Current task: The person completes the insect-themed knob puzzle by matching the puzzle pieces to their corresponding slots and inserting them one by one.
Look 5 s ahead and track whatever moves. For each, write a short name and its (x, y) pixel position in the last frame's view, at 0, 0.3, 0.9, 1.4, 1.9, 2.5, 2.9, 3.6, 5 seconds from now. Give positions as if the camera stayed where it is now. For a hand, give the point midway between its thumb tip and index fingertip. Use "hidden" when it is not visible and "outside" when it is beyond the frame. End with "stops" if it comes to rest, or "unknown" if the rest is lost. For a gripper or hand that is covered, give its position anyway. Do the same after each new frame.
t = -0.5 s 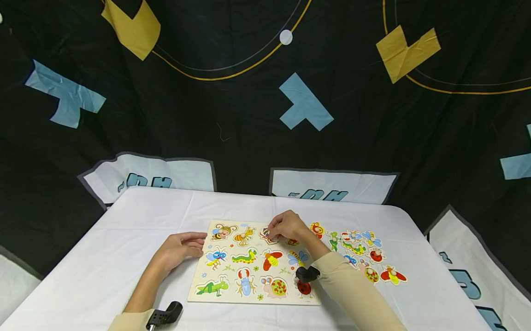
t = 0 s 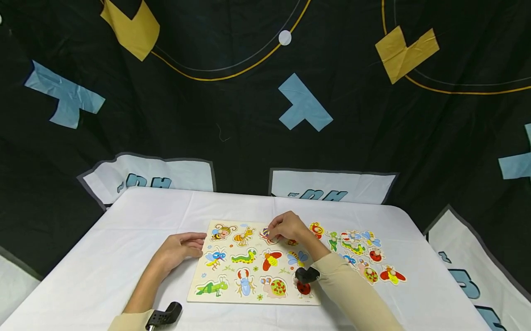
right hand: (262, 233) (262, 233) (263, 234) (263, 233) (267, 233) (280, 230) (296, 227) (309, 225) (309, 229)

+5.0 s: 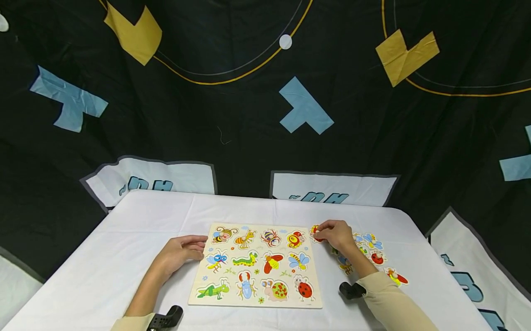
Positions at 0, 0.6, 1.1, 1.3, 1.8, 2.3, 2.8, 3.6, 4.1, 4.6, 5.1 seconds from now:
red and yellow bug puzzle piece: (318, 233) (318, 233) (317, 231) (316, 230) (309, 232) (300, 235) (296, 238) stops
right hand: (310, 232) (310, 232) (311, 229) (310, 229) (304, 230) (297, 234) (291, 236) stops

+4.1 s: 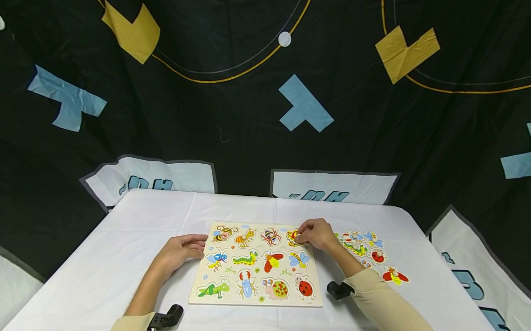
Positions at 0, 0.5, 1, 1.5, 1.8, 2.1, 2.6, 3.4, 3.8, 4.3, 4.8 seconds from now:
right hand: (291, 236) (291, 235) (289, 236) (288, 235) (288, 235) (288, 235) (288, 236) (291, 234) (300, 232) (315, 234) (325, 239)

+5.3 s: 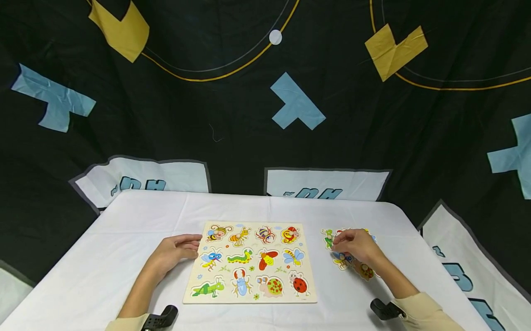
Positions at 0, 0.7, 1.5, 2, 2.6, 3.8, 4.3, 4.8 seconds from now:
blue mosquito puzzle piece: (342, 259) (341, 259) (341, 259) (340, 259) (334, 254) (298, 250) (285, 247) (267, 250)
right hand: (326, 246) (333, 256) (333, 257) (332, 258) (325, 253) (293, 246) (278, 245) (261, 247)

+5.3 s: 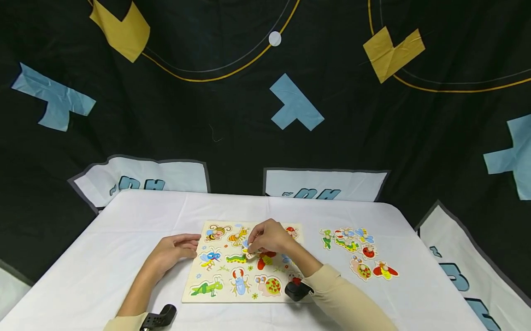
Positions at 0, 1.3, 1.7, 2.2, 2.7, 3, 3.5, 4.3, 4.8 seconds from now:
blue mosquito puzzle piece: (250, 249) (212, 258) stops
right hand: (243, 247) (210, 257) (206, 258) (203, 258) (202, 259) (202, 258) (204, 258) (217, 249) (239, 238)

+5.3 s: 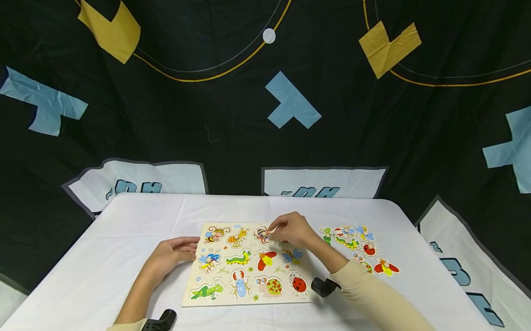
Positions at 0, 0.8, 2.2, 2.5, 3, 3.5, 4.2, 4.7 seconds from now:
right hand: (264, 233) (294, 229) (332, 231) (335, 235) (336, 239) stops

